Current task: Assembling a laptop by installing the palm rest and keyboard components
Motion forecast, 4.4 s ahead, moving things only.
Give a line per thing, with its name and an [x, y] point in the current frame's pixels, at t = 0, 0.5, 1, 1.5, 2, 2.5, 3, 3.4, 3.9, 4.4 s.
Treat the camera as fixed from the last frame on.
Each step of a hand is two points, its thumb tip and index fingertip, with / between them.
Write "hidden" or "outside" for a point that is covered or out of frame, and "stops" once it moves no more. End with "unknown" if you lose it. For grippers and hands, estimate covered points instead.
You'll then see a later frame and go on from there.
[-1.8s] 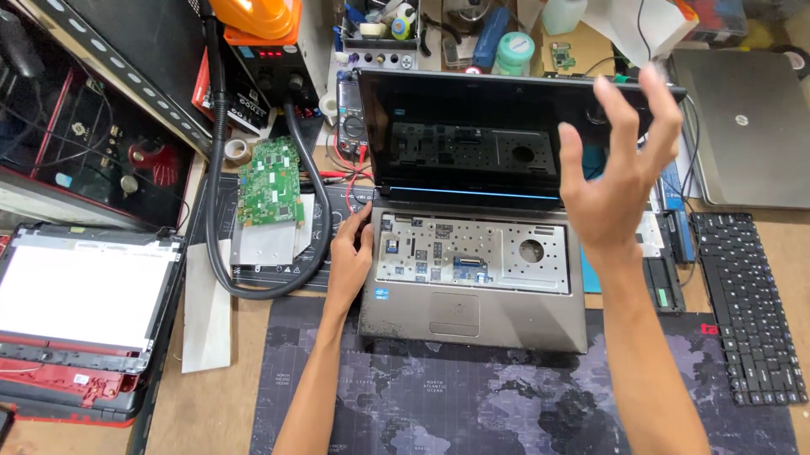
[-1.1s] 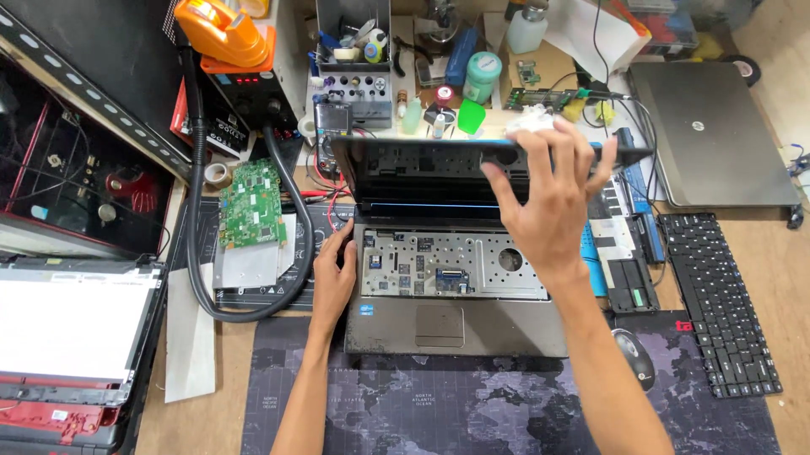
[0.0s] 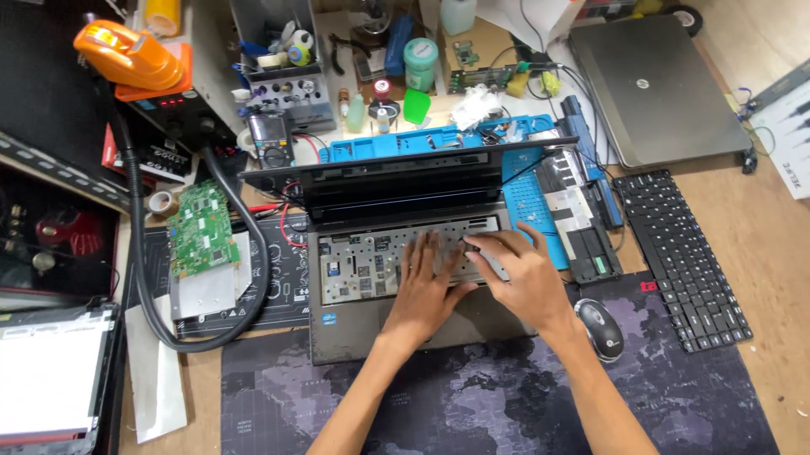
black laptop keyboard with silver back: [681, 259] [681, 259] [683, 260] [688, 257] [511, 295] [414, 289] [419, 304] [423, 315] [416, 318] [415, 318]
left hand: [475, 284]/[461, 244] [509, 293]/[499, 248] [507, 293]/[501, 246] [502, 292]/[494, 249] [419, 269]/[435, 273] [330, 295]/[318, 270] [310, 342]/[327, 318] [375, 328]/[373, 291] [421, 310]/[421, 288] [414, 302]/[410, 296]
right hand: [469, 256]/[464, 236] [601, 235]/[606, 224] [639, 250]/[690, 217] [645, 268]/[690, 222] [501, 351]/[496, 269] [455, 292]/[455, 251] [458, 318]/[458, 308] [459, 341]/[451, 334] [445, 355]/[446, 343] [438, 317]/[438, 309]

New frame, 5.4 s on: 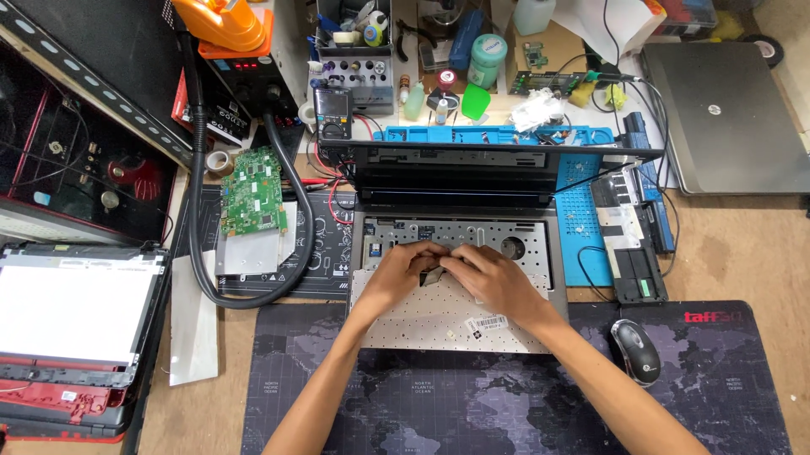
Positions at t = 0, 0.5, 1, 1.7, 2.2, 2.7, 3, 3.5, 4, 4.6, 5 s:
left hand: [428, 262]/[450, 256] [433, 271]/[453, 268] [453, 269]/[453, 244] [444, 257]/[452, 245] [445, 269]/[449, 265] [443, 272]/[444, 269] [441, 272]/[444, 270] [440, 271]/[445, 270] [440, 270]/[444, 268] [435, 274]/[437, 271] [433, 274]/[432, 269]
right hand: [451, 268]/[445, 267] [451, 281]/[446, 281] [455, 286]/[456, 283] [454, 278]/[457, 277] [457, 277]/[460, 273] stops

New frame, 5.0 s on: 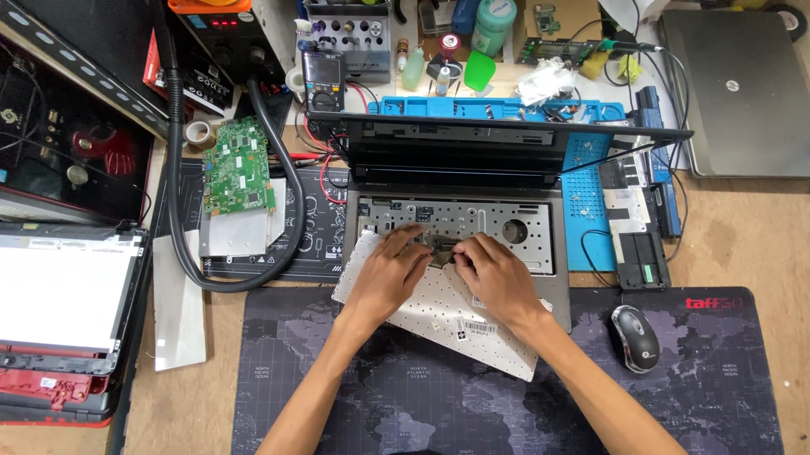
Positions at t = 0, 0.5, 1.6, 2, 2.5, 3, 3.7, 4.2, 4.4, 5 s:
left hand: [431, 259]/[430, 253] [436, 259]/[436, 253] [443, 264]/[442, 254] [445, 264]/[443, 254] [446, 266]/[440, 261] [447, 270]/[444, 259] stops
right hand: [459, 257]/[460, 255] [460, 257]/[460, 253] [461, 255]/[461, 253] [461, 255]/[461, 254] [466, 261]/[465, 265] [460, 276]/[459, 269] stops

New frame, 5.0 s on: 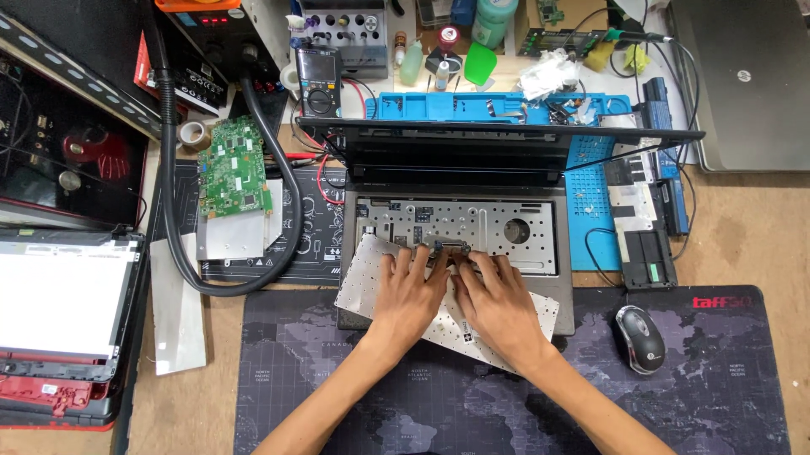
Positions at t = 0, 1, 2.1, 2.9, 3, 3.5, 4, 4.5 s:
black laptop keyboard with silver back: [445, 306] [448, 310] [450, 307] [466, 267] [465, 250] [463, 239] stops
left hand: [445, 274]/[443, 257] [446, 275]/[440, 266] [443, 284]/[444, 256] [366, 274]/[380, 260] [372, 255]/[372, 249] [366, 237]/[353, 195] [392, 216]/[368, 193] [395, 215]/[366, 197]
right hand: [459, 282]/[462, 272] [455, 283]/[458, 251] [481, 362]/[451, 285] [549, 287]/[546, 262] [566, 260]/[569, 241] [566, 223]/[567, 201] [539, 213]/[549, 200] [522, 217]/[539, 201]

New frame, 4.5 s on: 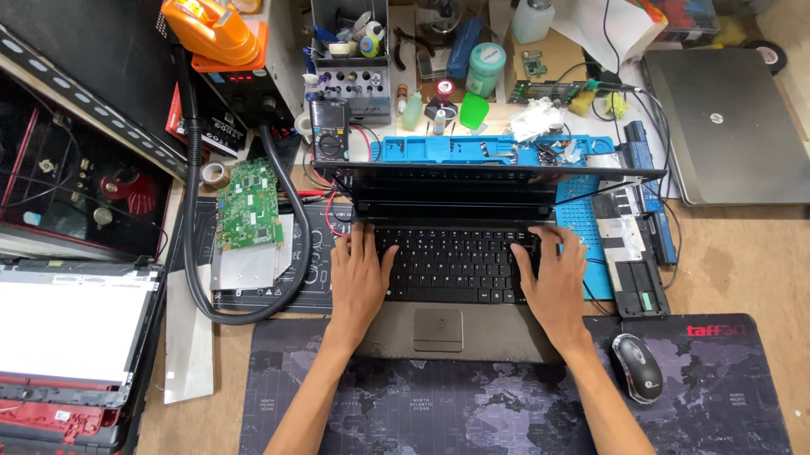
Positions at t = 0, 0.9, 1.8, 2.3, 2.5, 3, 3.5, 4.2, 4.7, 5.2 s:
left hand: [397, 247]/[371, 230] [396, 276]/[377, 245] [397, 274]/[377, 244] [411, 264]/[384, 236] [432, 262]/[404, 232] [484, 260]/[467, 230] [476, 265]/[470, 235] [470, 270]/[468, 239] [468, 271]/[468, 243] [452, 279]/[452, 247]
right hand: [515, 247]/[531, 233] [514, 251]/[531, 234] [513, 252]/[531, 232] [512, 252]/[530, 233] [510, 254]/[531, 233] [498, 271]/[530, 239] [480, 276]/[500, 240] [475, 271]/[484, 237] [472, 269]/[474, 241] [473, 276]/[474, 242]

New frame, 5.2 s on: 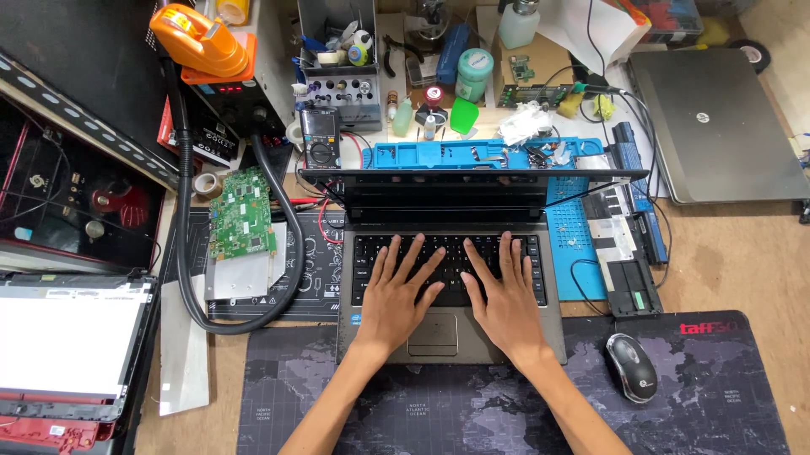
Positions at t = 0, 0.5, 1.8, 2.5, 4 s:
left hand: [442, 282]/[443, 250] [428, 275]/[430, 247] [425, 280]/[423, 248] stops

